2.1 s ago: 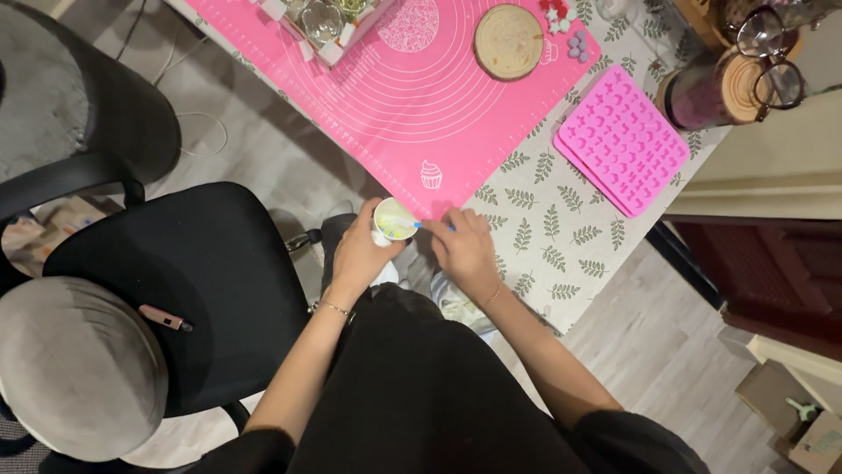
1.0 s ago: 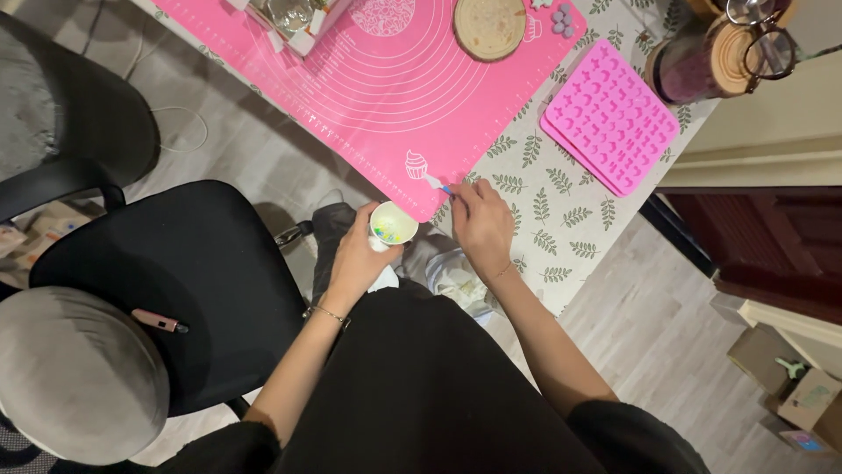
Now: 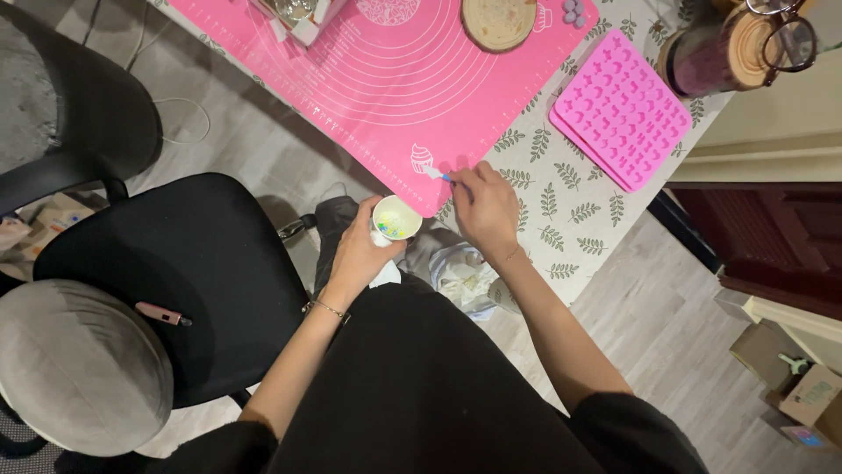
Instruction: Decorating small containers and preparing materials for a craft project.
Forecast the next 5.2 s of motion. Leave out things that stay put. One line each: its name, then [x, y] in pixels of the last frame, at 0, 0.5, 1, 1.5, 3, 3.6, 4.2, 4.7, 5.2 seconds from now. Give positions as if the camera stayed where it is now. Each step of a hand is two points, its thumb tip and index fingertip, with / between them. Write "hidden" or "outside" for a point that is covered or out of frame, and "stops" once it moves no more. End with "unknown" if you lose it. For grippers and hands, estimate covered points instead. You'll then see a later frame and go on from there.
white paper cup: [395, 221] [393, 219] [400, 218] [404, 220] outside outside outside outside outside
blue-handled craft tool with white tip: [450, 179] [447, 160] [447, 168] [440, 192] outside outside outside outside outside
white tissue: [387, 274] [385, 273] [390, 271] [393, 273] [290, 74] outside outside outside outside
left hand: [403, 240]/[381, 196] [402, 240]/[379, 198] [409, 239]/[386, 195] [413, 241]/[392, 195] [340, 32]/outside outside outside outside outside
right hand: [456, 185]/[451, 179] [458, 167]/[453, 161] [453, 176]/[450, 168] [450, 197]/[444, 192] [462, 2]/outside outside outside outside outside

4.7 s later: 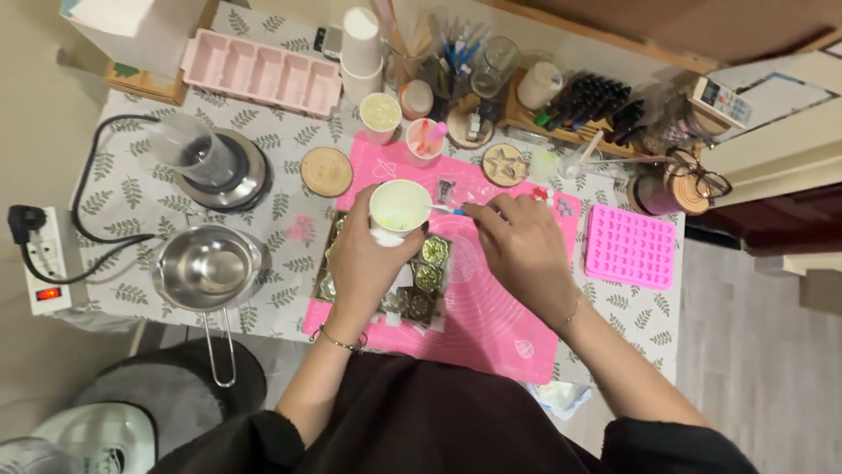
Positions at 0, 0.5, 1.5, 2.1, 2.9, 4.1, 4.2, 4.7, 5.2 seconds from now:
white paper cup: [399, 209] [334, 156] [327, 117] stops
blue-handled craft tool with white tip: [460, 212] [451, 175] [468, 151] [397, 130] [327, 107] [360, 111] stops
white tissue: [400, 276] [341, 218] [330, 163] [317, 186] [316, 195] [545, 266] [528, 289] [487, 282] [576, 225]
left hand: [417, 230]/[377, 186] [359, 174]/[327, 141] [341, 143]/[301, 100] [319, 157]/[273, 121] [281, 159]/[262, 148] [463, 299]/[448, 253] [467, 302]/[455, 259] [519, 368]/[517, 339] [538, 388]/[557, 347]
right hand: [479, 229]/[469, 209] [459, 185]/[452, 167] [474, 161]/[468, 148] [408, 130]/[399, 125] [319, 84]/[333, 91] [549, 290]/[543, 280] [544, 311]/[534, 299] [505, 308]/[484, 284] [590, 213]/[587, 201]

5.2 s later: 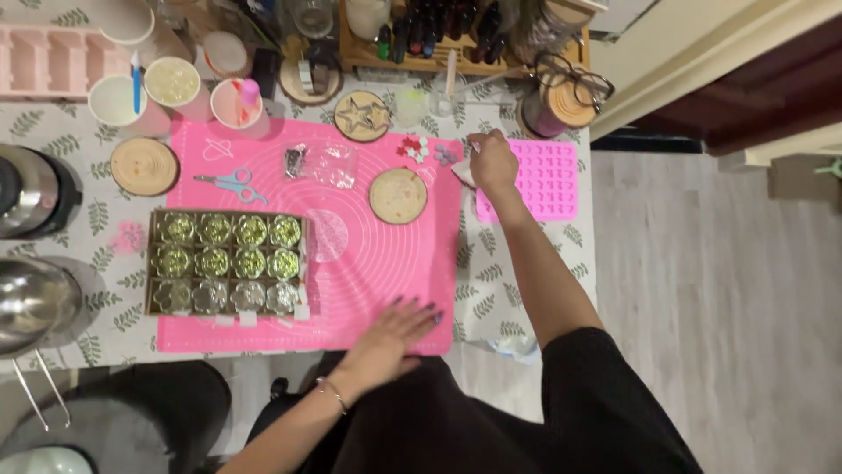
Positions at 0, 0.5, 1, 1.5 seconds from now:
white tissue: [464, 170] [455, 165] [458, 161] [458, 150]
left hand: [421, 357]/[436, 311] [419, 344]/[441, 318] [424, 348]/[445, 320] [430, 340]/[450, 319]
right hand: [476, 153]/[472, 141] [457, 148]/[463, 137] [454, 146]/[462, 138] [456, 135]/[461, 130]

